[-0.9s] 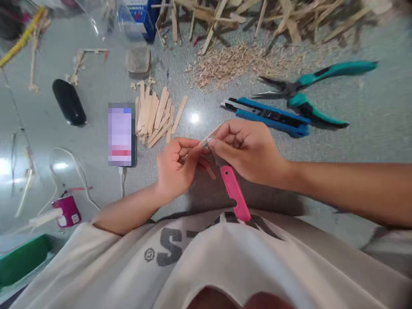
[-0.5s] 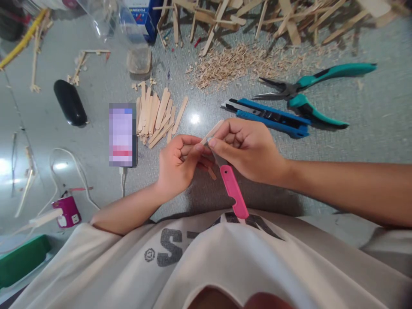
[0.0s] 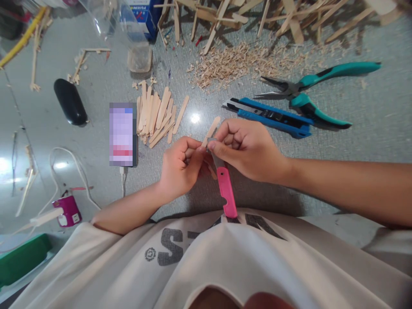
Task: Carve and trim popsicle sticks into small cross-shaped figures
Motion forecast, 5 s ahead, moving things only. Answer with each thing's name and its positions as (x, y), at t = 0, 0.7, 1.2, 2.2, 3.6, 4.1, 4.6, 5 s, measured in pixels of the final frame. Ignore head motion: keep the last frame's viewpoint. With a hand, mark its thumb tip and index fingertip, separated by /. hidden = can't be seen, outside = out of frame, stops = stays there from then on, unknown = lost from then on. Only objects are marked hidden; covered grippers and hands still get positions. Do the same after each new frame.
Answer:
pink-handled folding knife: (223, 176) (220, 174) (226, 167) (226, 170) (209, 156) (218, 162) (221, 166) (222, 165)
left hand: (216, 145)/(203, 156) (211, 144)/(200, 156) (210, 141)/(197, 153) (216, 149)/(197, 158) (204, 136)/(195, 150) (216, 146)/(199, 157) (222, 153)/(201, 159) (219, 149)/(200, 158)
right hand: (196, 151)/(219, 149) (201, 153)/(220, 151) (198, 143)/(213, 150) (196, 146)/(229, 161) (203, 135)/(222, 151) (205, 138)/(224, 154) (203, 140)/(227, 155) (202, 142)/(224, 155)

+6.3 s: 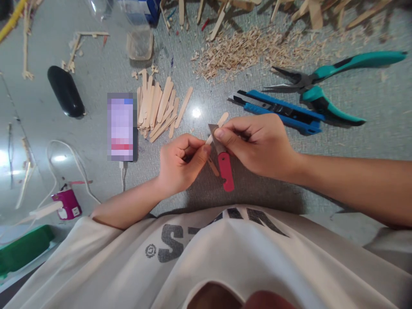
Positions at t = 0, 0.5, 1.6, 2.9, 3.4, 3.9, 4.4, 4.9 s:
pink-handled folding knife: (223, 158) (230, 164) (224, 158) (231, 155) stops
slotted popsicle stick: (211, 137) (207, 132) (207, 130) (198, 122) (195, 121) (193, 121) (186, 117) (189, 119)
slotted popsicle stick: (212, 165) (212, 165) (212, 165) (212, 165) (212, 165) (212, 165) (208, 160) (213, 154)
left hand: (231, 150)/(205, 158) (216, 137)/(199, 150) (202, 136)/(197, 134) (194, 128)/(185, 129) (193, 127)/(183, 127) (193, 126)/(180, 128) (188, 124)/(178, 130) (197, 124)/(185, 126)
right hand: (204, 135)/(227, 151) (208, 136)/(237, 150) (207, 136)/(223, 150) unknown

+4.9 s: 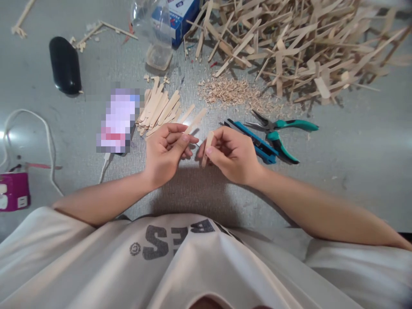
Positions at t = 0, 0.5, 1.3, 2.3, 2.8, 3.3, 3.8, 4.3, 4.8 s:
blue utility cutter: (252, 140) (252, 140) (252, 140) (252, 140) (252, 140) (252, 140) (252, 140) (252, 140) (240, 136)
slotted popsicle stick: (190, 128) (198, 136) (204, 143) (201, 142) (206, 146) (208, 150) (206, 150) (206, 148) (195, 134)
slotted popsicle stick: (200, 163) (214, 154) (214, 157) (202, 140) (205, 147) (205, 157) (206, 153) (206, 149) (193, 140)
left hand: (197, 133)/(184, 133) (205, 139)/(192, 143) (205, 153)/(198, 153) (207, 144)/(190, 148) (211, 152)/(197, 154) (203, 151)/(204, 153) (199, 150)/(205, 153) (200, 151)/(199, 154) (198, 143)/(179, 143)

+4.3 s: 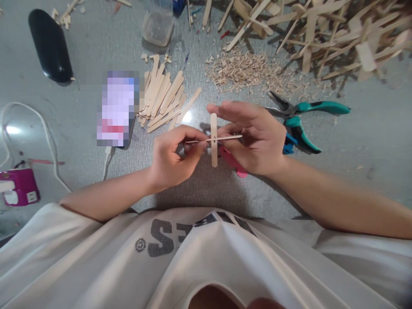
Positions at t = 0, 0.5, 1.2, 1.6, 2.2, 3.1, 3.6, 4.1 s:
blue utility cutter: (288, 142) (253, 122) (263, 108) (230, 142) (231, 142) (229, 145) (228, 147) (233, 132)
slotted popsicle stick: (214, 139) (202, 123) (177, 119) (196, 123) (202, 126) (198, 132) (201, 136) (172, 144)
slotted popsicle stick: (214, 140) (199, 130) (179, 119) (194, 128) (200, 132) (198, 138) (201, 140) (175, 160)
left hand: (207, 143)/(207, 145) (206, 134)/(184, 134) (185, 111)/(192, 137) (200, 129)/(183, 157) (208, 129)/(182, 158) (204, 141)/(194, 162) (203, 147)/(195, 163) (172, 143)/(172, 163)
right hand: (219, 141)/(222, 107) (237, 125)/(246, 119) (238, 119)/(244, 120) (215, 151)/(211, 135) (218, 154)/(215, 143) (216, 157)/(213, 146) (217, 159)/(220, 152) (215, 140)/(233, 147)

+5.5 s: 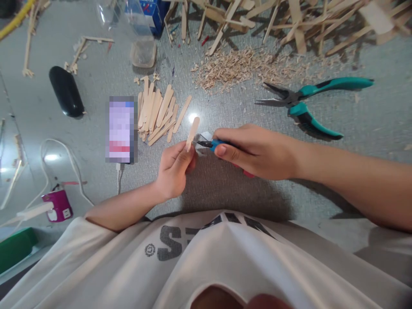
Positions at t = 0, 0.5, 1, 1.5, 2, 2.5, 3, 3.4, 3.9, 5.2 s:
blue utility cutter: (221, 147) (220, 147) (233, 129) (240, 125) (234, 130) (223, 143) (224, 143) (225, 145) (224, 143) (224, 150)
slotted popsicle stick: (191, 137) (190, 137) (192, 139) (164, 137) (188, 136) (191, 139) (193, 139) (193, 138) (192, 137) (195, 148)
slotted popsicle stick: (191, 142) (190, 146) (191, 145) (204, 131) (211, 119) (216, 118) stops
left hand: (193, 142)/(186, 169) (188, 146)/(183, 172) (199, 149)/(179, 170) (176, 147)/(165, 168) (191, 141)/(190, 164) (192, 145)/(195, 168) (193, 144)/(193, 169) (193, 142)/(192, 167) (192, 144)/(191, 167) (202, 158)/(182, 176)
right hand: (207, 152)/(235, 156) (204, 153)/(232, 156) (201, 151)/(204, 141) (207, 139)/(225, 142) (210, 140)/(217, 122) (210, 157)/(212, 136) (209, 156)/(209, 135) (209, 159)/(206, 136) (209, 158)/(205, 136) (213, 171)/(222, 152)

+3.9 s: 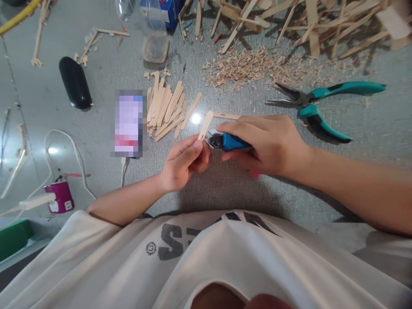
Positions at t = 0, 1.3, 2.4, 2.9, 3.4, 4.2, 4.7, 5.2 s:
blue utility cutter: (232, 142) (232, 148) (233, 154) (232, 154) (231, 141) (235, 137) (233, 137) (237, 135)
slotted popsicle stick: (203, 133) (206, 144) (208, 151) (209, 151) (202, 140) (201, 134) (199, 131) (206, 133)
left hand: (204, 139)/(198, 164) (214, 153)/(189, 172) (213, 158)/(195, 179) (213, 157)/(199, 179) (209, 145)/(191, 168) (202, 133)/(198, 152) (201, 133)/(193, 146) (204, 137)/(206, 125)
right hand: (216, 156)/(212, 134) (221, 168)/(228, 151) (224, 174)/(229, 152) (221, 173)/(232, 154) (218, 156)/(225, 139) (217, 150)/(220, 130) (220, 149)/(218, 131) (222, 146)/(218, 129)

